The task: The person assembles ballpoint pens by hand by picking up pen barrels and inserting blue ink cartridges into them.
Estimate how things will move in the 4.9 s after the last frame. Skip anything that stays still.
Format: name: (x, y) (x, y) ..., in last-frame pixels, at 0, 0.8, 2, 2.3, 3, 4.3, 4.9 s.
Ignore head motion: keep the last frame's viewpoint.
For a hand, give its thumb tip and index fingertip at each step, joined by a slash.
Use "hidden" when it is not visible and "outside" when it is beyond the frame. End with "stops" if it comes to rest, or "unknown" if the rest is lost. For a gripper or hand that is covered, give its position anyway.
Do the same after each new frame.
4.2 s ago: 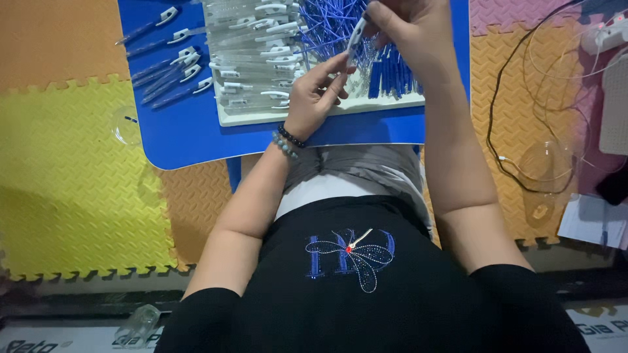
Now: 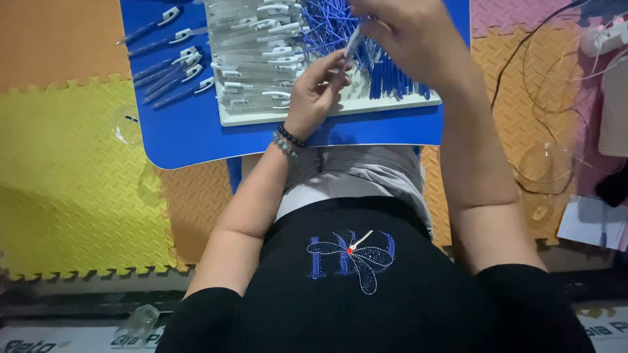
clear pen barrel with white clip: (348, 54) (350, 53) (349, 55) (349, 55) (346, 56) (180, 22) (160, 55)
left hand: (343, 76)/(345, 51) (339, 77)/(345, 52) (344, 78)/(346, 54) (342, 78)/(347, 54) (343, 77)/(346, 54) (179, 39)/(177, 14) (162, 71)/(157, 50)
right hand: (364, 17)/(354, 6) outside (366, 0)/outside (357, 16)/(378, 15) (366, 5)/(367, 13) (416, 4)/outside (412, 14)/(411, 15)

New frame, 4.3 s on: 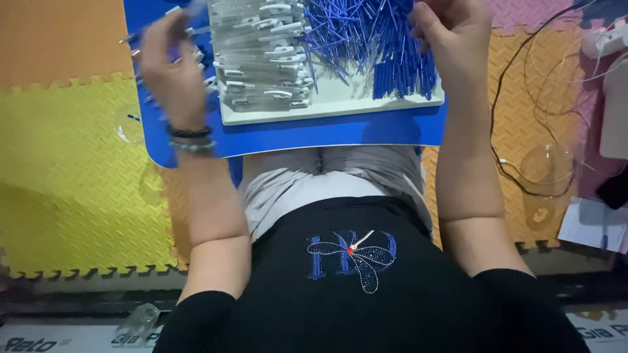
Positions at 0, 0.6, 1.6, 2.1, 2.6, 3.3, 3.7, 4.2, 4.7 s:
clear pen barrel with white clip: (185, 20) (163, 54) (172, 50) (177, 47) stops
left hand: (182, 38)/(181, 12) (165, 69)/(161, 49) (113, 52)/(122, 28) (130, 94)/(145, 91) (239, 54)/(222, 27) (352, 66)/(354, 47) (354, 66)/(354, 49) (356, 69)/(358, 50) (351, 67)/(353, 44)
right hand: (419, 4)/outside (415, 14)/(414, 15) (484, 12)/(481, 10) (449, 16)/(448, 12) (380, 74)/(372, 79) (389, 3)/outside outside/(379, 4) (369, 11)/(372, 4) (411, 33)/(409, 30)

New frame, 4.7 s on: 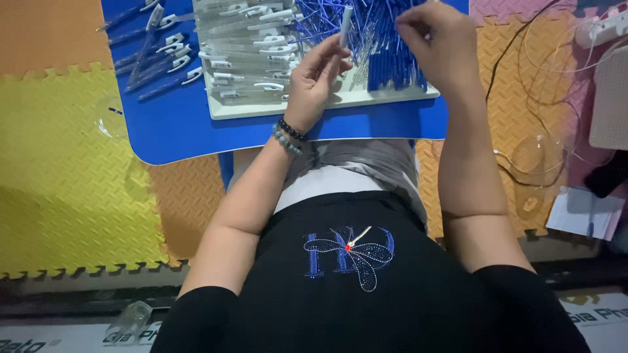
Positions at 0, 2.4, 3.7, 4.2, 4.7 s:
left hand: (338, 61)/(340, 35) (339, 62)/(343, 40) (336, 59)/(339, 37) (342, 65)/(348, 43) (343, 65)/(349, 44)
right hand: (400, 25)/(398, 21) outside (408, 70)/(397, 49) outside outside

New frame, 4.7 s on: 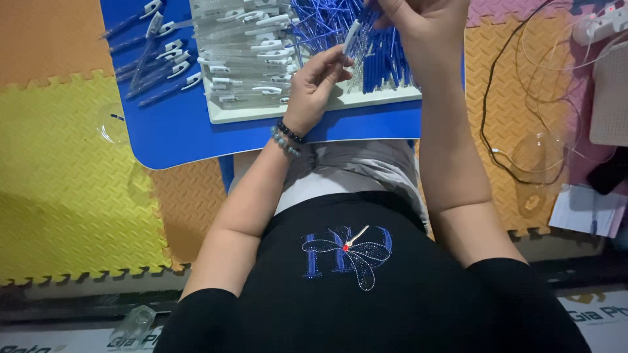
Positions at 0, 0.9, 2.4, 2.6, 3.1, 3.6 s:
clear pen barrel with white clip: (346, 50) (347, 49) (347, 46) (345, 43) (146, 32) (129, 26)
left hand: (339, 68)/(345, 47) (340, 69)/(347, 47) (340, 69)/(344, 46) (337, 68)/(342, 45) (140, 55)/(140, 30) (163, 60)/(154, 41)
right hand: outside outside (355, 11)/(358, 5) (360, 5)/outside outside (362, 41)/(361, 38)

